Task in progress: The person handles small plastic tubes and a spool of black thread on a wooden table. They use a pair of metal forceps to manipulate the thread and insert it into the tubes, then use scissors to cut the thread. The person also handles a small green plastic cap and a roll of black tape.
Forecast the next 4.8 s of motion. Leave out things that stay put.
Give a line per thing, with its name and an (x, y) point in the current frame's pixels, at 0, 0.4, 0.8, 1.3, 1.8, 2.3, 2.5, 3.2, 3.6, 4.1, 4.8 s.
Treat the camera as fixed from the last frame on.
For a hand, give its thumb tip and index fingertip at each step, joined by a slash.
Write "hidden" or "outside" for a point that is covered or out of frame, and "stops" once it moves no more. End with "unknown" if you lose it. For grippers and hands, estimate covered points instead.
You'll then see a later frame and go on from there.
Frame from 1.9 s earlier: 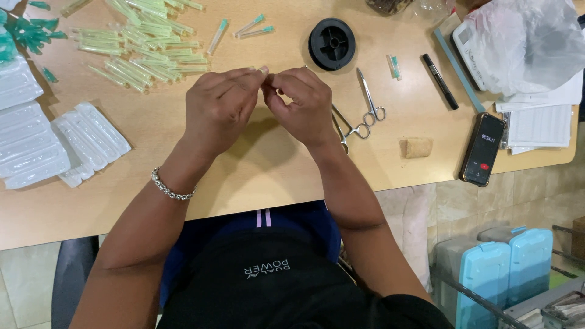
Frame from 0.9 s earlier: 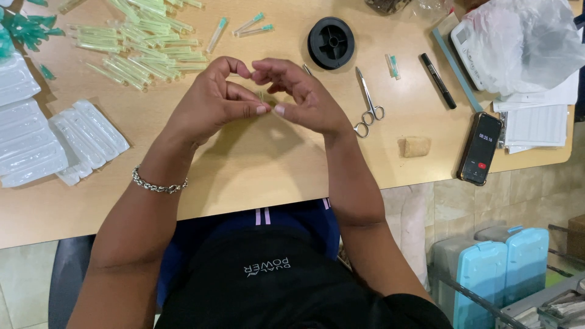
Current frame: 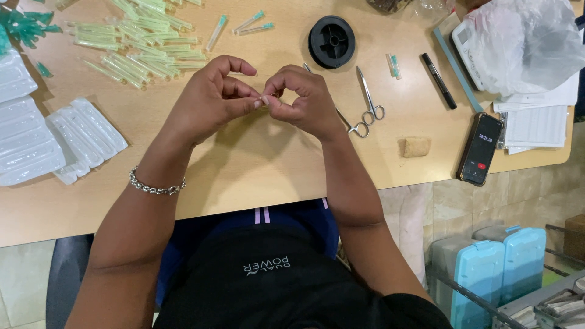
needle with pale yellow hub: (263, 100) (261, 84) (259, 80) (263, 86) (258, 85) (254, 83) (255, 83) (257, 80) (264, 83) (257, 84) (254, 91)
left hand: (263, 102)/(252, 77) (260, 86)/(261, 75) (256, 80)/(260, 84) (257, 83)/(261, 85) (254, 78)/(256, 82) (253, 74)/(256, 80) (254, 74)/(257, 79) (257, 83)/(259, 87) (257, 83)/(259, 88) (255, 80)/(257, 82) (249, 86)/(251, 94)
right hand: (265, 98)/(267, 98) (270, 84)/(274, 88) (267, 81)/(267, 82) (260, 95)/(256, 61) (258, 93)/(273, 65) (257, 86)/(257, 81) (258, 89)/(260, 80) (256, 107)/(259, 72) (264, 98)/(253, 56) (257, 94)/(258, 69) (257, 101)/(249, 73)

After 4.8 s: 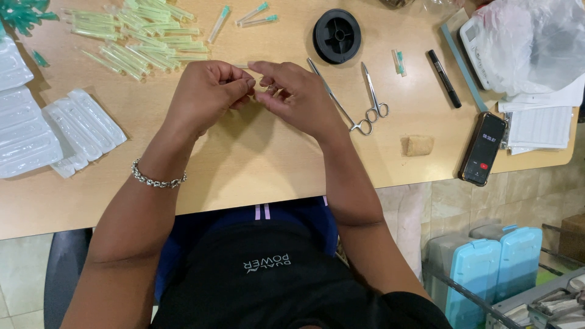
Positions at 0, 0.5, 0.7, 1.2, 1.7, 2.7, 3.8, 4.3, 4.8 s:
needle with pale yellow hub: (257, 86) (252, 83) (253, 87) (273, 69) (270, 70) (272, 76) hidden hidden hidden
translucent plastic needle cap tube: (240, 66) (240, 66) (240, 66) (249, 70) (260, 71) (264, 76) (234, 117) (240, 116) (249, 108)
left hand: (252, 81)/(254, 89) (253, 82)/(252, 88) (254, 84)/(253, 88) (248, 66)/(248, 68) (257, 71)/(260, 69) (258, 76)/(265, 74) (236, 125)/(234, 127) (244, 126)/(243, 128) (251, 119)/(252, 119)
right hand: (260, 96)/(252, 68) (256, 92)/(251, 77) (259, 86)/(253, 80) (281, 65)/(278, 66) (279, 66)/(277, 67) (263, 84)/(265, 54) (233, 132)/(231, 111) (243, 126)/(242, 115) (251, 118)/(253, 106)

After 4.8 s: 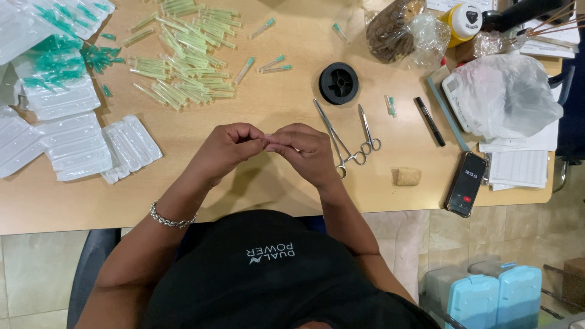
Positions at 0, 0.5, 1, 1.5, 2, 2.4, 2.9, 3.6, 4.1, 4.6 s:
black thread spool: (338, 83) (338, 83) (338, 83) (338, 83) (338, 83) (338, 83) (338, 83) (337, 77) (321, 120) (333, 134)
left hand: (265, 146)/(265, 147) (268, 141)/(269, 142) (269, 146)/(270, 145) (266, 150)/(266, 149) (262, 143)/(270, 141) (265, 135)/(270, 133) (157, 41)/(164, 39) (245, 91)/(244, 89) (296, 138)/(303, 127) (297, 142)/(304, 138)
right hand: (266, 146)/(268, 137) (269, 144)/(275, 126) (268, 147)/(273, 139) (266, 147)/(267, 142) (266, 140)/(268, 134) (273, 135)/(266, 124) (280, 124)/(272, 115) (319, 93)/(362, 57) (298, 146)/(351, 98) (318, 162)/(359, 112)

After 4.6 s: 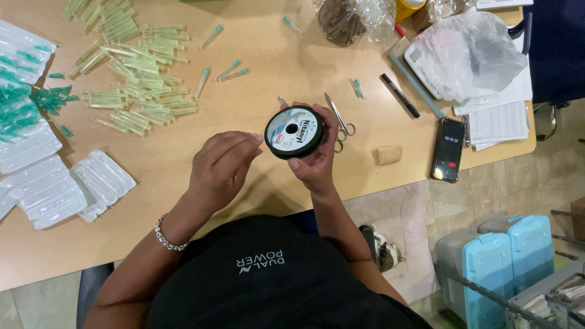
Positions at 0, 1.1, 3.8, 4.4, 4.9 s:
black thread spool: (294, 132) (293, 131) (284, 149) (301, 119) (300, 85)
left hand: (259, 146)/(263, 142) (263, 142)/(238, 124) (69, 120)/(55, 90) (281, 101)/(283, 101) (271, 80)/(272, 79)
right hand: (285, 162)/(316, 105) (326, 137)/(284, 104) (273, 134)/(270, 131) (290, 105)/(289, 102) (292, 63)/(293, 63)

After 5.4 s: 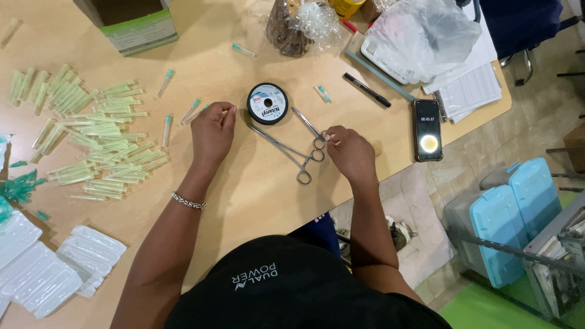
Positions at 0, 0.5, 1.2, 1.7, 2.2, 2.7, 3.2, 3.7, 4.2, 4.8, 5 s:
small metal scissors: (311, 129) (311, 124) (255, 131) (295, 128) (312, 126) stops
needle with green hub: (204, 110) (204, 110) (204, 110) (204, 110) (204, 110) (204, 110) (209, 114) (238, 142) (284, 118) (238, 153) (218, 156)
clear plastic needle cap tube: (190, 120) (190, 120) (190, 120) (190, 120) (190, 120) (190, 120) (210, 133) (231, 146) (211, 135) (189, 124) (189, 124)
left hand: (234, 110)/(234, 111) (233, 111)/(234, 112) (231, 110)/(233, 110) (237, 115)/(235, 115) (244, 148)/(247, 149) (224, 142)/(228, 145) (208, 117)/(202, 117) (234, 145)/(236, 148) (202, 140)/(202, 140) (237, 155)/(237, 153) (219, 161)/(218, 160)
right hand: (330, 147)/(329, 136) (324, 139)/(324, 125) (254, 132)/(257, 148) (295, 141)/(297, 128) (268, 157)/(266, 141) (243, 147)/(244, 149) (271, 131)/(272, 135) (239, 143)/(241, 133) (290, 114)/(287, 113) (239, 153)/(239, 147) (234, 154)/(233, 145)

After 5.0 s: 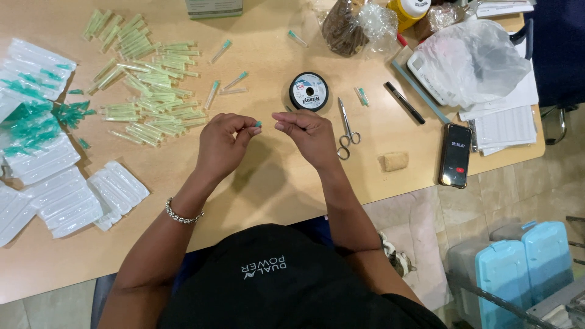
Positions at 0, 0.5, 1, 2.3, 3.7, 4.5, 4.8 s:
needle with green hub: (258, 124) (222, 120) (226, 125) (225, 125) (215, 121) (208, 116) (200, 114)
left hand: (258, 128)/(256, 128) (227, 125)/(224, 111) (231, 127)/(230, 118) (229, 127)/(230, 129) (217, 120)/(218, 124) (218, 119)/(218, 116) (211, 117)/(210, 112)
right hand: (275, 124)/(276, 115) (235, 119)/(235, 110) (241, 126)/(240, 107) (245, 115)/(247, 113) (240, 131)/(244, 106) (236, 127)/(236, 125) (234, 133)/(234, 132)

